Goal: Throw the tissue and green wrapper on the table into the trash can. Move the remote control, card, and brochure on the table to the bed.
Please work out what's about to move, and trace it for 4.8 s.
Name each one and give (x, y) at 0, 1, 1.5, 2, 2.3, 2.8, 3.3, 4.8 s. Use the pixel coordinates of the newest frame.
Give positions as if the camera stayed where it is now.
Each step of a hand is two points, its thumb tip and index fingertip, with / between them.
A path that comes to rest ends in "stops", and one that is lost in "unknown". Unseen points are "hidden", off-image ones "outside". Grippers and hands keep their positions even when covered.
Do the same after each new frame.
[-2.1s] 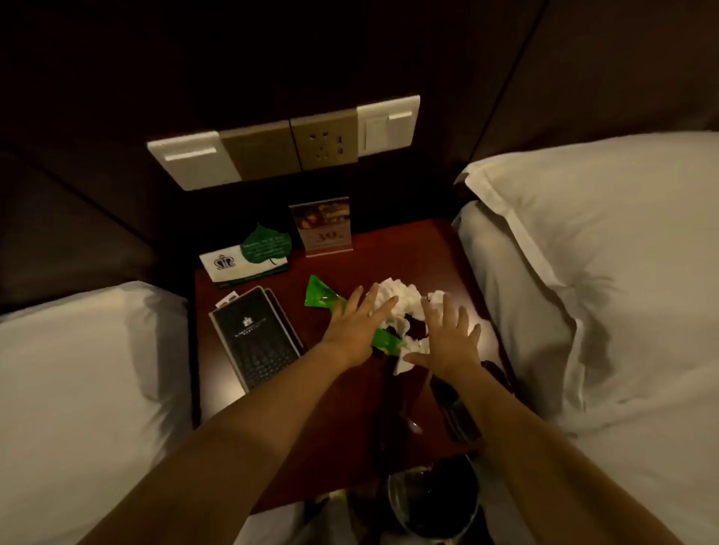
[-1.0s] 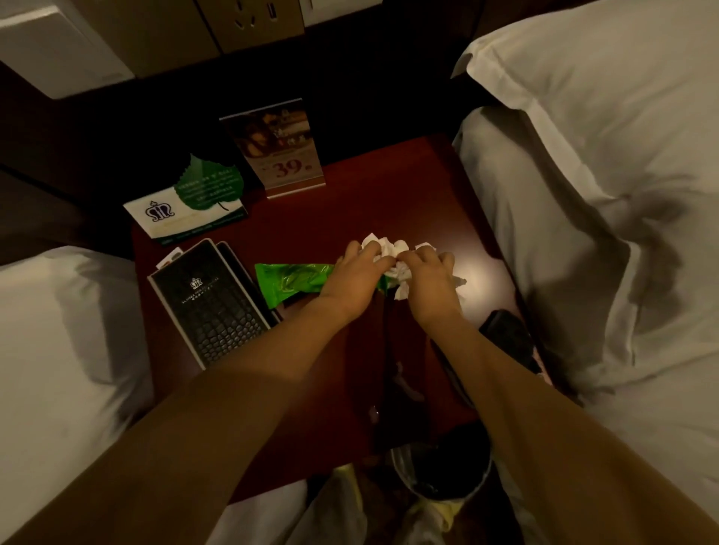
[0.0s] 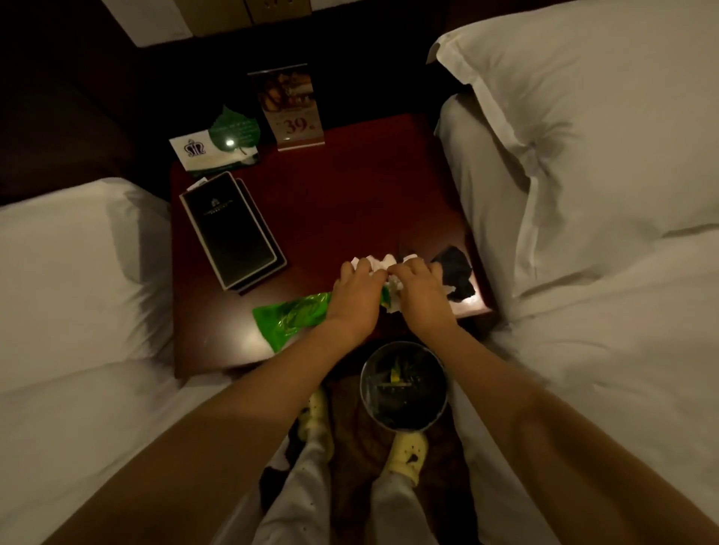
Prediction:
white tissue and green wrapper bunch: (376, 287) (401, 382) (406, 375) (397, 388) stops
black remote control holder: (231, 230) (231, 230) (231, 230) (231, 230) (231, 230) (231, 230) (231, 230) (108, 297)
left hand: (367, 291)/(382, 265) (403, 389)/(397, 368) (409, 377)/(394, 352) (380, 389)/(379, 363) (374, 365)/(370, 351) (305, 247)/(283, 209) (257, 243)/(207, 212) (111, 296)/(73, 303)
right hand: (402, 289)/(392, 264) (411, 389)/(410, 369) (411, 385)/(414, 358) (403, 394)/(410, 354) (388, 365)/(396, 353) (337, 245)/(347, 203) (282, 235)/(298, 205) (79, 286)/(107, 266)

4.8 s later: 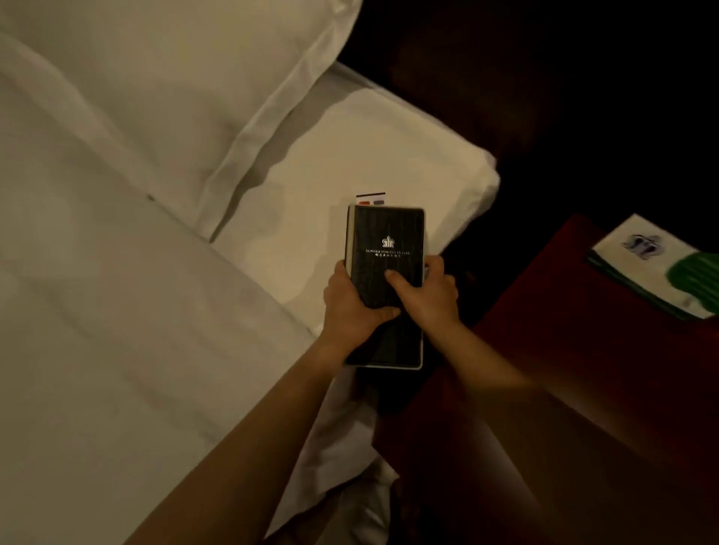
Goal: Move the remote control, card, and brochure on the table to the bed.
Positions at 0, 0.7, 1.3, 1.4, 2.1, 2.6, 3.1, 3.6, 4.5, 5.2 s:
black remote control holder: (385, 283) (311, 251) stops
white card with green leaf: (661, 267) (661, 267) (661, 267) (661, 267) (650, 271) (502, 247) (282, 302) (146, 378) (204, 371) (204, 371)
left hand: (401, 309)/(361, 268) (319, 245)/(288, 210) (541, 267)/(523, 223) (572, 273)/(554, 225) (599, 259)/(605, 237) (456, 239)/(428, 213) (237, 310)/(217, 301) (113, 390)/(93, 390) (395, 323)/(387, 270) (664, 384)/(672, 331)
right hand: (388, 270)/(416, 260) (360, 236)/(379, 219) (586, 291)/(633, 289) (615, 302)/(673, 303) (667, 299)/(717, 289) (529, 265)/(559, 244) (316, 296)/(334, 264) (183, 364)/(197, 332) (450, 313)/(488, 265) outside

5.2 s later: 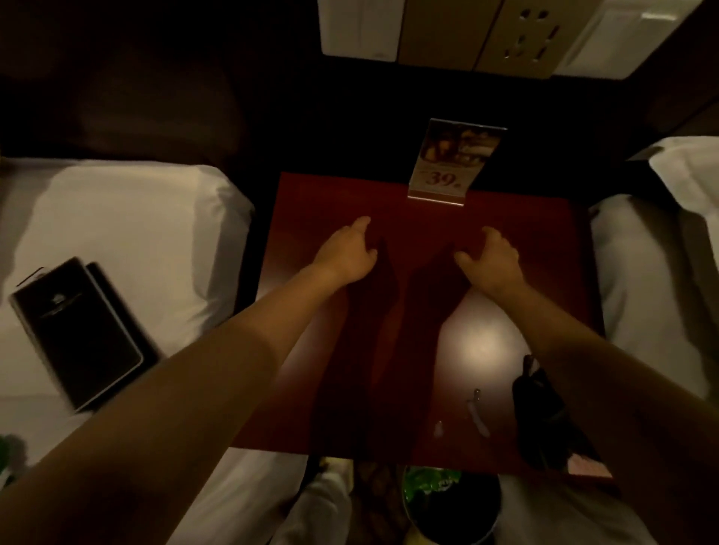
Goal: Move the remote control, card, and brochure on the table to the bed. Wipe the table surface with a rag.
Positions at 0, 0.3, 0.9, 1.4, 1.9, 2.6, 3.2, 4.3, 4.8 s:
brochure stand marked 39: (452, 163) (452, 163) (454, 163) (400, 179) (227, 247) (133, 216) (148, 237) stops
left hand: (374, 249)/(364, 213) (402, 212)/(388, 173) (412, 176)/(417, 168) (373, 192)/(380, 187) (222, 263)/(207, 244) (115, 226)/(110, 208) (176, 219)/(162, 186) (461, 311)/(459, 276) (466, 313)/(468, 280)
right hand: (456, 252)/(485, 227) (464, 226)/(497, 198) (467, 197)/(486, 175) (425, 204)/(421, 197) (256, 252)/(255, 242) (148, 225)/(155, 208) (202, 235)/(212, 187) (538, 342)/(540, 321) (525, 412)/(546, 390)

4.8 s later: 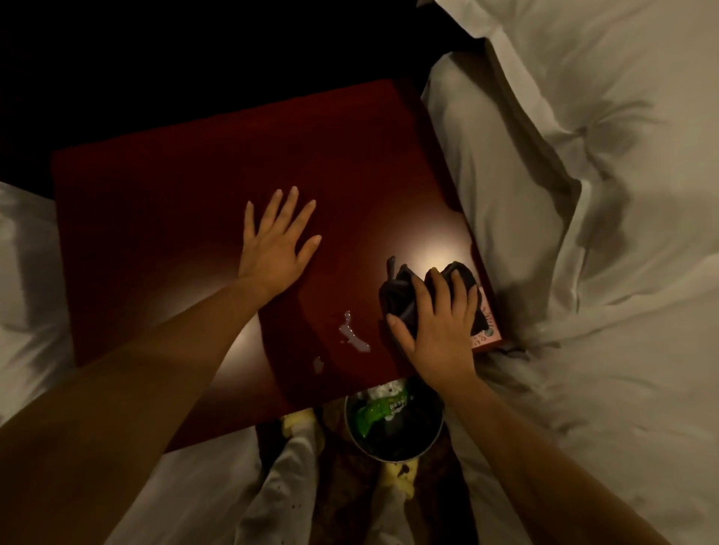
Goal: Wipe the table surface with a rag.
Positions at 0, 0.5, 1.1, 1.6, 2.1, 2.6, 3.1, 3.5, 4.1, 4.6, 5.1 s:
dark gray rag: (430, 301) (418, 272) (368, 152) (344, 118) (330, 143) (340, 208) (360, 271) (371, 308) (353, 340) (320, 322) (294, 260)
left hand: (315, 237)/(309, 201) (292, 215)/(278, 177) (290, 215)/(278, 177) (291, 216)/(279, 179) (290, 214)/(270, 175) (266, 249)/(244, 209) (230, 305)/(204, 264) (222, 327)/(199, 284) stops
right hand: (393, 313)/(416, 283) (374, 278)/(388, 243) (325, 147)/(335, 119) (302, 107)/(313, 86) (285, 142)/(297, 115) (292, 211)/(305, 180) (316, 280)/(324, 245) (329, 314)/(336, 279) (299, 350)/(321, 307) (265, 336)/(282, 293) (241, 269)/(256, 232)

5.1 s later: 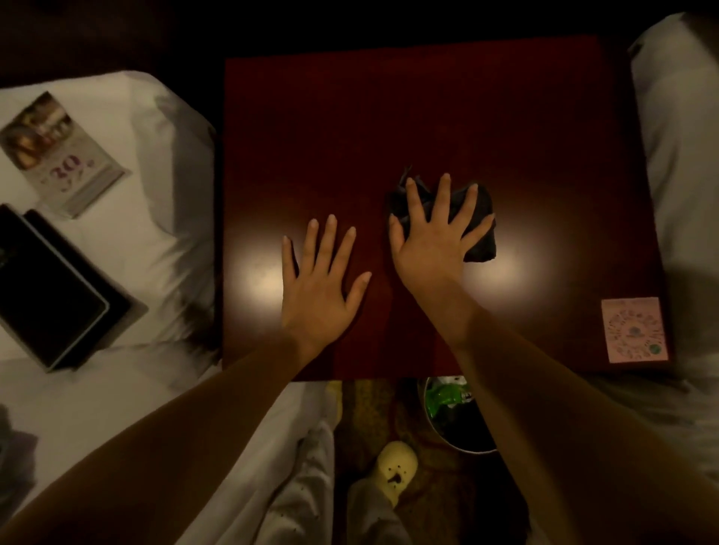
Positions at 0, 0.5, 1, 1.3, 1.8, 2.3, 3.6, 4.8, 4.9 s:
dark gray rag: (442, 220) (427, 127) (417, 121) (422, 192) (446, 300) (487, 327) (420, 315) (377, 305) (369, 291)
left hand: (364, 273)/(347, 228) (365, 273)/(348, 230) (361, 272)/(345, 228) (353, 267)/(345, 229) (352, 265)/(345, 227) (352, 267)/(346, 226) (352, 267)/(345, 225) (303, 294)/(287, 252) (302, 295)/(287, 253)
right hand: (394, 217)/(416, 182) (382, 118)/(402, 87) (372, 120)/(387, 89) (376, 197)/(387, 163) (397, 315)/(407, 275) (436, 335)/(448, 297) (371, 315)/(400, 273) (332, 307)/(349, 267) (324, 295)/(338, 256)

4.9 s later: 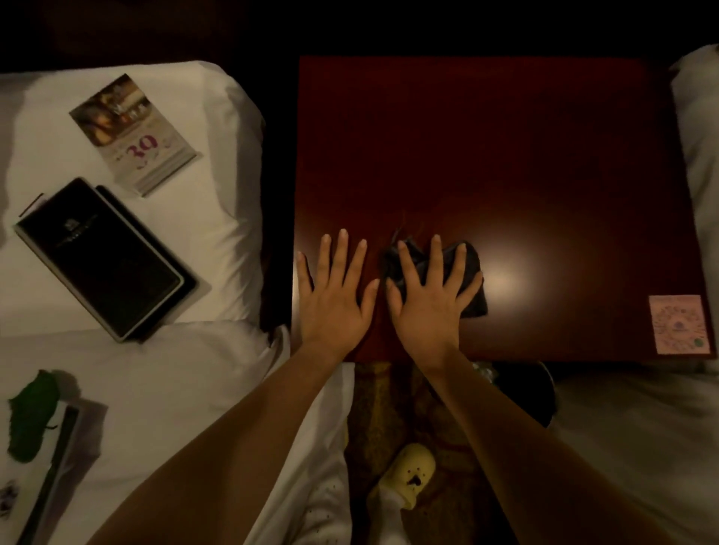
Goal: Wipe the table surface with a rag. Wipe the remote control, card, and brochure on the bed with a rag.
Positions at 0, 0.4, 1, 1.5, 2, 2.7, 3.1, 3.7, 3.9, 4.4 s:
white card with green leaf: (31, 452) (31, 452) (31, 452) (31, 452) (31, 452) (31, 452) (31, 452) (72, 433) (66, 432) outside
dark gray rag: (435, 279) (418, 208) (379, 140) (356, 115) (391, 208) (261, 432) (44, 444) outside (19, 417) outside
left hand: (371, 279)/(357, 239) (372, 280)/(357, 241) (374, 282)/(358, 243) (373, 282)/(358, 243) (366, 275)/(337, 233) (219, 403)/(240, 381) outside/(4, 430) (4, 518)/(15, 526) outside/(26, 506) outside
right hand: (390, 281)/(405, 244) (377, 214)/(383, 180) (339, 137)/(350, 106) (319, 121)/(325, 88) (350, 215)/(359, 179) (256, 427)/(229, 390) (6, 451)/outside outside outside outside

